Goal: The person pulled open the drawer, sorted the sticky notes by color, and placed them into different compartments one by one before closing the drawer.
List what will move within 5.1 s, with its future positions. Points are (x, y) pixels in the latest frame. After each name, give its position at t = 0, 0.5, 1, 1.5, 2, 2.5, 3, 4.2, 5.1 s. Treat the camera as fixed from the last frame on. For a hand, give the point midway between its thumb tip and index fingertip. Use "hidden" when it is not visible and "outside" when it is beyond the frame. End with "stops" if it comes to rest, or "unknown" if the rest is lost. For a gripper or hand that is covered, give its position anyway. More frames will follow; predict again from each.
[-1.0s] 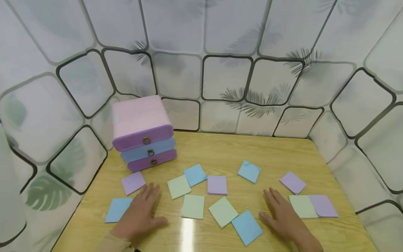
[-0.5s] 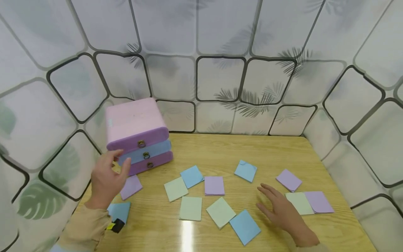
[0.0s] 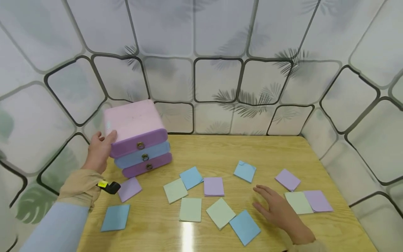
pink three-drawer organizer box: (137, 134) (139, 134) (150, 134) (167, 135) (169, 135) stops
purple drawer with metal ring pull: (139, 143) (141, 144) (151, 145) (166, 145) (168, 145) stops
left hand: (108, 130) (117, 129) (128, 127) (143, 126) unknown
right hand: (253, 196) (250, 196) (248, 195) (246, 192) (232, 174) (209, 139) (198, 117) (186, 113) (187, 114)

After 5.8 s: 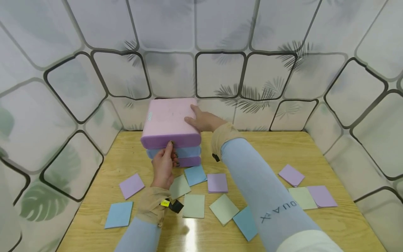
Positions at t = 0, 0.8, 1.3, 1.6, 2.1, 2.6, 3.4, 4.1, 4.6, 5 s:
purple drawer with metal ring pull: (171, 141) (171, 143) (171, 147) (171, 150) (171, 153) stops
left hand: (173, 147) (174, 150) (173, 157) (173, 163) (174, 170) (174, 173) (173, 175) (172, 180) (173, 184) (185, 176)

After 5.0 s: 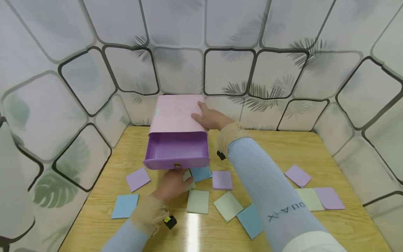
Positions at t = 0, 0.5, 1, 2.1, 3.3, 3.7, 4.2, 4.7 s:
blue sticky note pad: (201, 173) (201, 173) (203, 175) (206, 177) (203, 185) (196, 181) (188, 169) (181, 160)
left hand: (191, 172) (197, 169) (197, 171) (201, 174) (196, 182) (188, 174) (180, 162) (171, 153)

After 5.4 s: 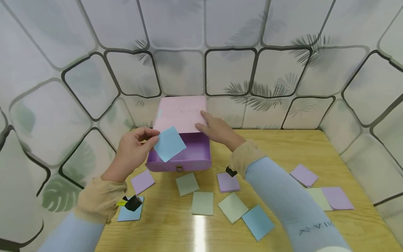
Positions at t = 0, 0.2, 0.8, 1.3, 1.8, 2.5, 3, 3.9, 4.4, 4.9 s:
blue sticky note pad: (169, 144) (170, 140) (178, 146) (179, 151) (180, 152) stops
left hand: (159, 135) (161, 131) (172, 135) (174, 143) (176, 145) (178, 146) (179, 149) (176, 142) (174, 154) (156, 162)

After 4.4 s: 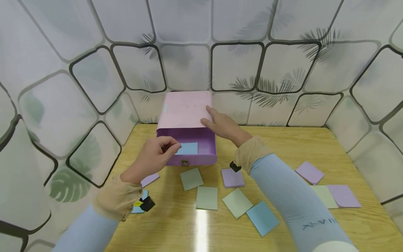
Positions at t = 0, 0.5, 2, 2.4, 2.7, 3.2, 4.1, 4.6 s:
left hand: (180, 148) (162, 155) (134, 199) (138, 200) (137, 201) (139, 202) (133, 198) (130, 194)

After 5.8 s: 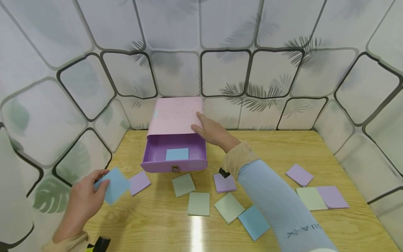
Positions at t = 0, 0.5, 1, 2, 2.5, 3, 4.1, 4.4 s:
blue sticky note pad: (113, 186) (122, 165) (137, 140) (170, 140) (174, 142) (176, 147) (177, 153) (177, 154)
left hand: (110, 174) (119, 154) (138, 130) (170, 129) (173, 131) (175, 136) (176, 148) (176, 149)

